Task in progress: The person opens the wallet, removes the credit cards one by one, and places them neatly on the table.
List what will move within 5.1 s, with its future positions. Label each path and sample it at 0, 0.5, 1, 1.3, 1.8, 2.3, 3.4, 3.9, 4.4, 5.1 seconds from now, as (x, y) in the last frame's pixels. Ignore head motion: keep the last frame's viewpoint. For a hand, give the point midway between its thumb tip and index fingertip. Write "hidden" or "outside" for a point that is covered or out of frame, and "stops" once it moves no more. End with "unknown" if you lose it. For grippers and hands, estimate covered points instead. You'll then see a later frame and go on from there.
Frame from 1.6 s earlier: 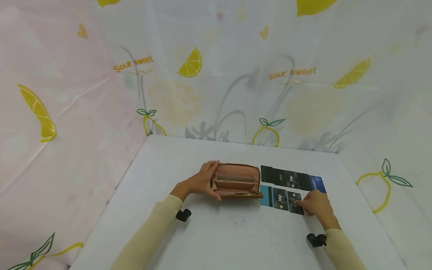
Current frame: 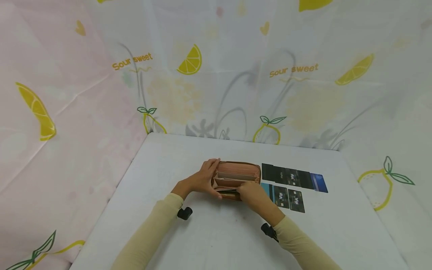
plain black card: (230, 192) (230, 192) (232, 192) (231, 192) (233, 194) (262, 184) (312, 203) (312, 205) (311, 205) (312, 208)
right hand: (237, 194) (236, 192) (234, 192) (230, 193) (236, 194) (268, 186) (315, 209) (315, 210) (315, 210) (239, 181)

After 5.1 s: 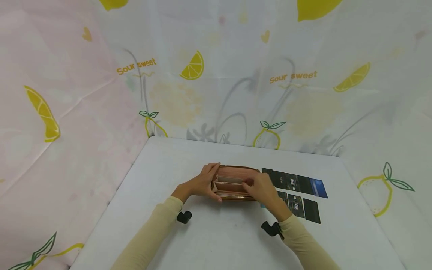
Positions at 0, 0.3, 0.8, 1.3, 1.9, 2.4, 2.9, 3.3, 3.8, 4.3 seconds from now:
white and lilac card: hidden hidden hidden hidden (222, 182) (230, 187) (274, 188) (313, 198) (329, 214) (328, 213)
right hand: (239, 185) (222, 193) (220, 196) (219, 198) (222, 193) (229, 187) (277, 187) (316, 197) (331, 215) (330, 215)

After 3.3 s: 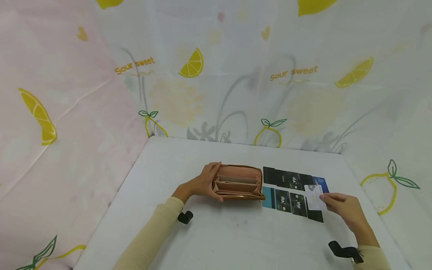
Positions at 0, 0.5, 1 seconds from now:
white and lilac card: (315, 197) (331, 213) (331, 212)
right hand: (318, 197) (334, 214) (333, 214)

